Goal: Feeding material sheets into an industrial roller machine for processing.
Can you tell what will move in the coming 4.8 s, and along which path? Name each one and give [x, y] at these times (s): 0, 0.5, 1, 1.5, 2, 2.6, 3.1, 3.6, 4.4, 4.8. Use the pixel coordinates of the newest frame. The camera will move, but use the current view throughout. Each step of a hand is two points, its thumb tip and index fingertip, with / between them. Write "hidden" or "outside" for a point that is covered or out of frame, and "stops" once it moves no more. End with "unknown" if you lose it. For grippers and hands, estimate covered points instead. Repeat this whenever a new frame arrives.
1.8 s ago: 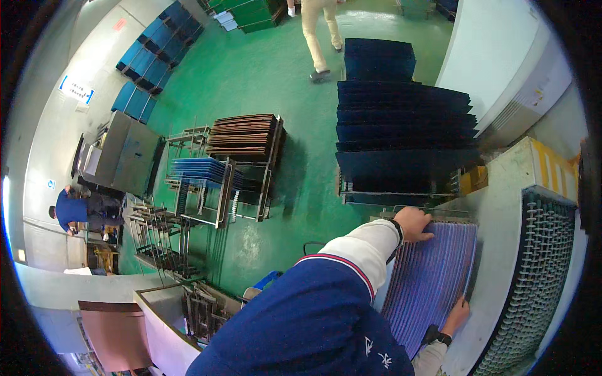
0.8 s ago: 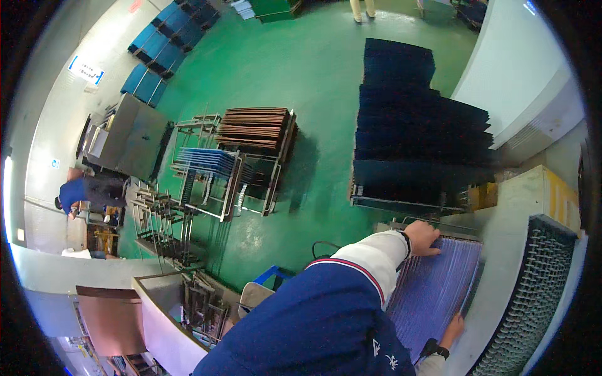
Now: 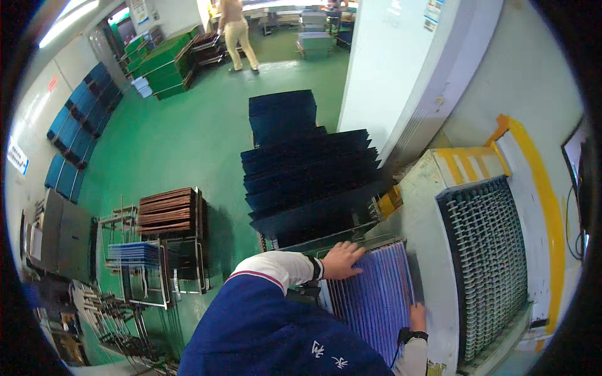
light blue copper-edged sheet: [410, 285] [410, 289] [416, 288] [489, 285] [486, 289] [478, 281] [486, 271] [496, 259] [516, 244] [516, 244]
left hand: [361, 273]/[363, 253] [361, 299]/[380, 283] [361, 298]/[378, 282] [359, 296]/[376, 281] [357, 296]/[373, 280] [356, 295]/[373, 279] [355, 294]/[372, 280] [354, 294]/[371, 279] [356, 296]/[374, 281] [360, 298]/[379, 283]
right hand: [411, 305]/[412, 307] [408, 307]/[410, 304] [416, 307]/[420, 308] [494, 337]/[496, 334] [472, 340]/[476, 335] [475, 307]/[473, 306] [478, 290]/[471, 288] [478, 276]/[488, 273] [403, 298]/[405, 301] [403, 305]/[405, 308]

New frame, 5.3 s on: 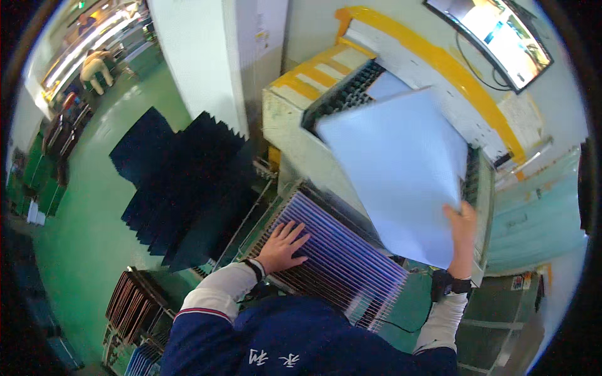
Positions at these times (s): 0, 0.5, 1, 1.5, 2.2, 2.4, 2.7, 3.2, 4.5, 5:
light blue copper-edged sheet: [403, 169] [403, 152] [398, 153] [399, 146] [408, 148] [426, 146] stops
left hand: [306, 258]/[309, 234] [304, 258]/[306, 234] [303, 260]/[306, 236] [302, 260]/[305, 236] [297, 258]/[302, 235] [292, 254]/[300, 233] [289, 251]/[295, 231] [305, 269]/[305, 243] [301, 282]/[304, 239] unknown
right hand: [446, 207]/[449, 207] [428, 209]/[425, 207] [400, 198]/[388, 202] [393, 199]/[405, 186] [400, 196]/[410, 184] [419, 233]/[423, 225] [427, 283]/[424, 284] [435, 281]/[434, 282] stops

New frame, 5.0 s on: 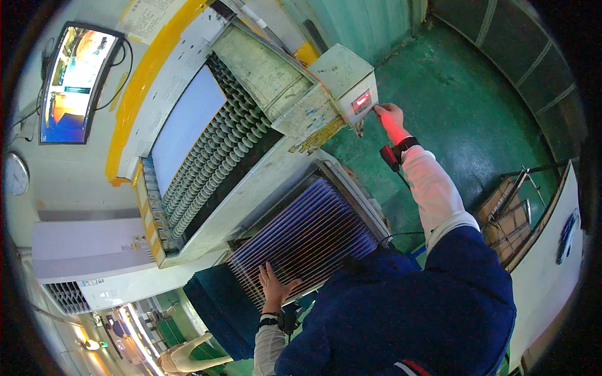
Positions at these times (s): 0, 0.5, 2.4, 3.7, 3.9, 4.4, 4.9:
light blue copper-edged sheet: hidden hidden [276, 213] [272, 206] [270, 207] [233, 212] [188, 144]
right hand: [374, 106]/[377, 108] [376, 109]/[378, 111] [321, 163]/[331, 158] [282, 199]/[286, 192] [282, 200]/[285, 194] [226, 184]/[230, 177] [224, 132]/[220, 126]

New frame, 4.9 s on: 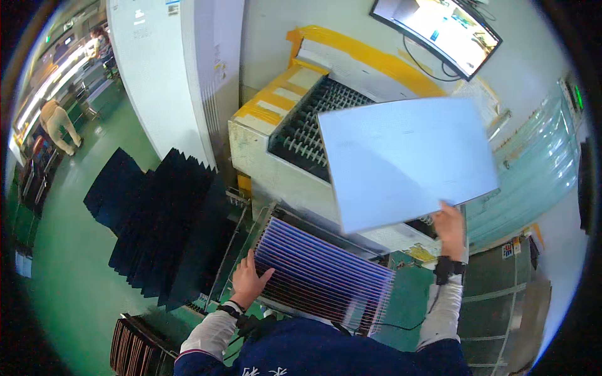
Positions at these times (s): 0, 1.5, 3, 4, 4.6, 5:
light blue copper-edged sheet: [406, 160] [388, 114] stops
light blue copper-edged sheet: hidden [323, 242] [410, 154] [379, 158] stops
right hand: [441, 206]/[442, 200] [332, 247]/[336, 248] [450, 196]/[443, 190] [362, 213]/[353, 220] [328, 251]/[332, 251] [329, 247]/[333, 248]

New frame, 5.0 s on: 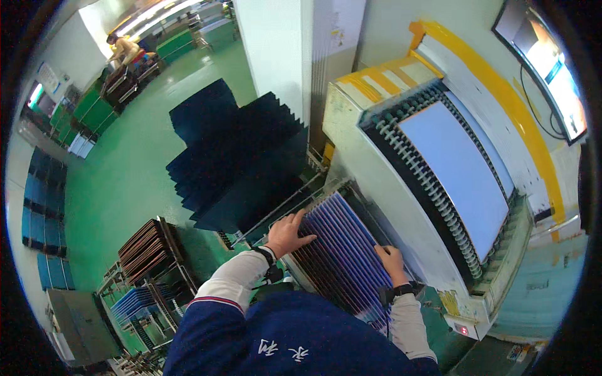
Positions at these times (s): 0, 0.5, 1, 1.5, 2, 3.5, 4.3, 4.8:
light blue copper-edged sheet: [370, 237] [376, 236] [443, 221] [453, 203] [437, 217] [483, 203] [496, 171] [496, 171]
right hand: [376, 246]/[379, 249] [387, 248]/[390, 251] [476, 263]/[479, 261] [447, 270]/[449, 263] [401, 254]/[394, 249] [428, 227]/[414, 227] [373, 253]/[378, 255] [381, 257]/[385, 258]

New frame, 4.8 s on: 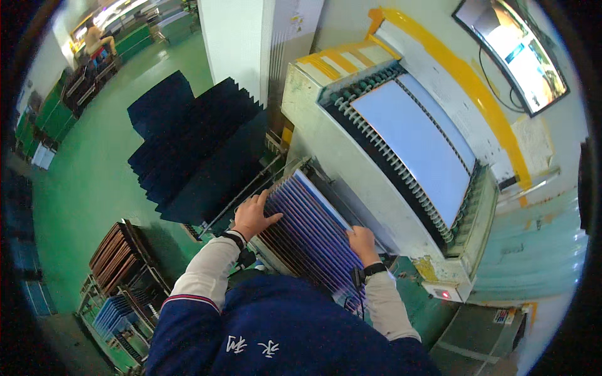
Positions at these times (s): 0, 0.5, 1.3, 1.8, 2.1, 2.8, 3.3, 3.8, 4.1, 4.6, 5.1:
light blue copper-edged sheet: [337, 214] [400, 175] [382, 191] [378, 183] [385, 177] [399, 169] [402, 165] [407, 161] [410, 157] [415, 152] [415, 152]
right hand: [348, 231]/[352, 233] [439, 234]/[441, 232] [385, 239]/[383, 233] [363, 231]/[345, 233] [373, 219]/[354, 221] [384, 205]/[366, 208] [387, 199]/[371, 201] [393, 191]/[378, 192] [394, 190]/[379, 190] [334, 231]/[339, 233] [336, 228]/[341, 230]

